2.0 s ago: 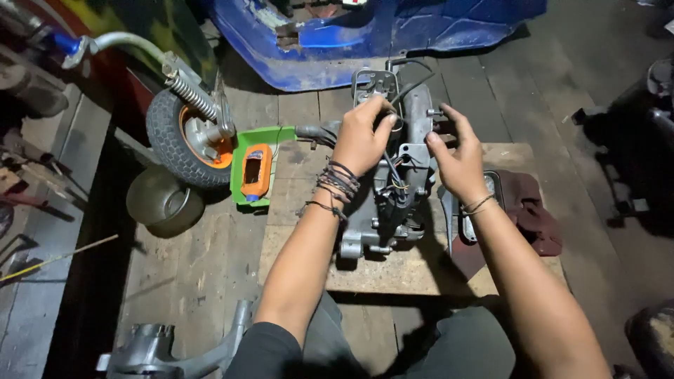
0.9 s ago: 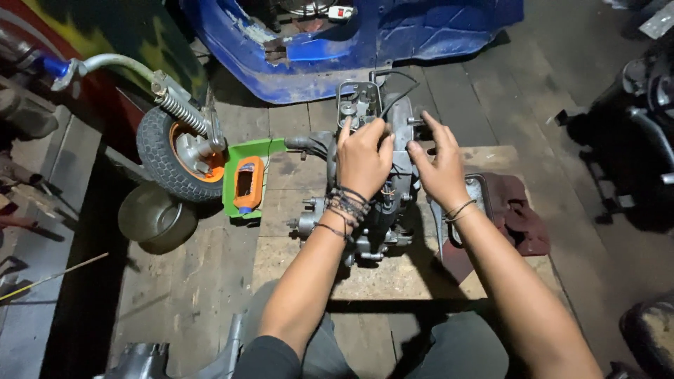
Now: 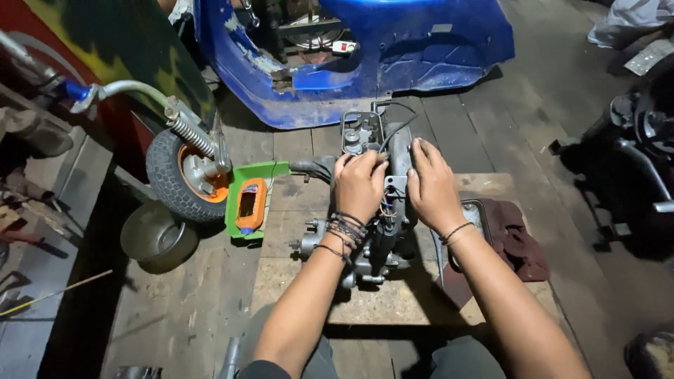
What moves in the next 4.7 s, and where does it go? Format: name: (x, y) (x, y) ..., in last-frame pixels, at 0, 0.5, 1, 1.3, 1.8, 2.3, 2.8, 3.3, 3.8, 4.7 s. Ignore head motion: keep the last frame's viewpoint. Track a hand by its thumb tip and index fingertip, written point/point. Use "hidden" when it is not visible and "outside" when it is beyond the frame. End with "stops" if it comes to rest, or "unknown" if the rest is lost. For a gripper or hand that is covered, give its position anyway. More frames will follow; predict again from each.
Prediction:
thin black rubber hose: (401, 124) (401, 124) (401, 124) (398, 125) (384, 103) (371, 102) (336, 110) stops
right hand: (411, 170)/(413, 141) (413, 169)/(414, 140) (413, 170)/(414, 141) (399, 135)/(407, 118) (398, 111)/(405, 112) (383, 84)/(378, 74) (370, 90)/(375, 94) (411, 149)/(407, 126) stops

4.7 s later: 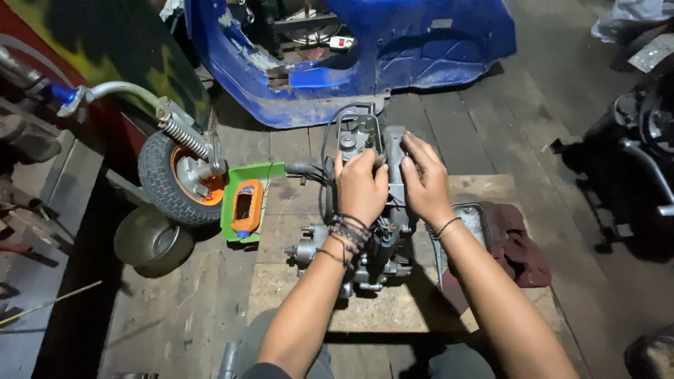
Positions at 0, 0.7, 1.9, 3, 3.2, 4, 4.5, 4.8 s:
left hand: (385, 167)/(381, 166) (385, 174)/(382, 171) (387, 171)/(384, 169) (387, 173)/(384, 170) (383, 167)/(380, 163) (382, 168)/(379, 169) (385, 184)/(382, 182) (384, 189)/(380, 186)

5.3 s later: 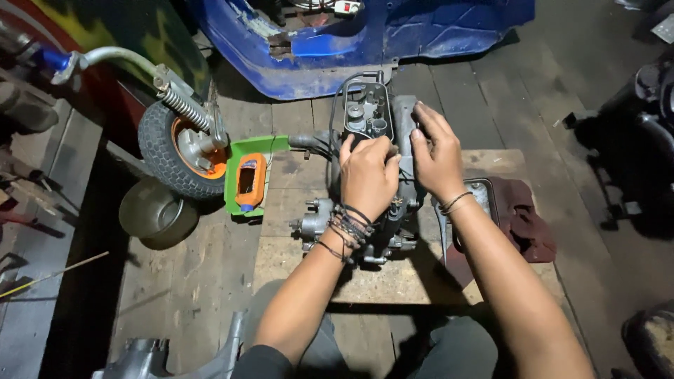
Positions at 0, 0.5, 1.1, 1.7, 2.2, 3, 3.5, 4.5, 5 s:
left hand: (397, 159)/(393, 158) (398, 156)/(394, 155) (397, 140)/(394, 138) (412, 138)/(412, 139) (401, 149)/(404, 155) (394, 138)/(388, 139) (393, 133)/(388, 131) (392, 136)/(386, 137) (388, 139)/(382, 141)
right hand: (415, 131)/(415, 107) (416, 130)/(414, 107) (438, 125)/(416, 107) (439, 126)/(448, 87) (431, 131)/(438, 92) (427, 131)/(429, 98) (418, 131)/(429, 98) stops

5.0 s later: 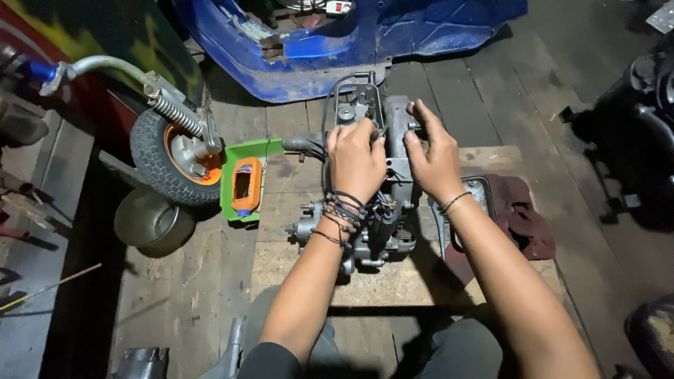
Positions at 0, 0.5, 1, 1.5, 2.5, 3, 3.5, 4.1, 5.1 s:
left hand: (380, 141)/(374, 143) (387, 150)/(381, 151) (385, 150)/(379, 151) (389, 153)/(382, 155) (385, 142)/(380, 143) (385, 132)/(380, 132) (384, 129)/(377, 129) (382, 131)/(376, 132) (385, 151)/(379, 152)

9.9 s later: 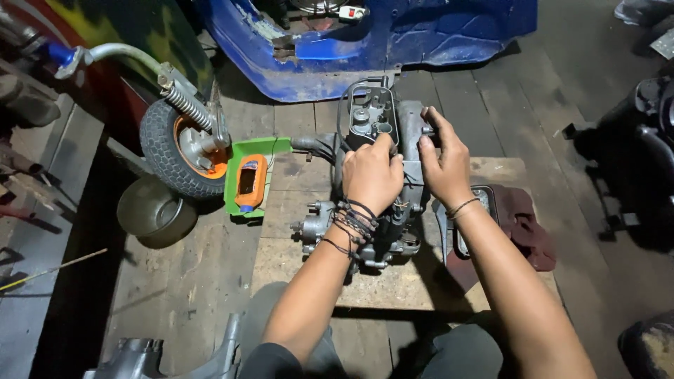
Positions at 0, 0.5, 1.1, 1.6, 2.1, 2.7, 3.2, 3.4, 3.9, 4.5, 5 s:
left hand: (397, 158)/(389, 156) (400, 152)/(393, 153) (401, 149)/(394, 149) (400, 140)/(393, 139) (401, 140)/(395, 140) (397, 140)/(393, 138) (398, 140)/(393, 139) (397, 133)/(391, 132) (403, 140)/(395, 139) (401, 147)/(394, 146) (399, 147)/(393, 146)

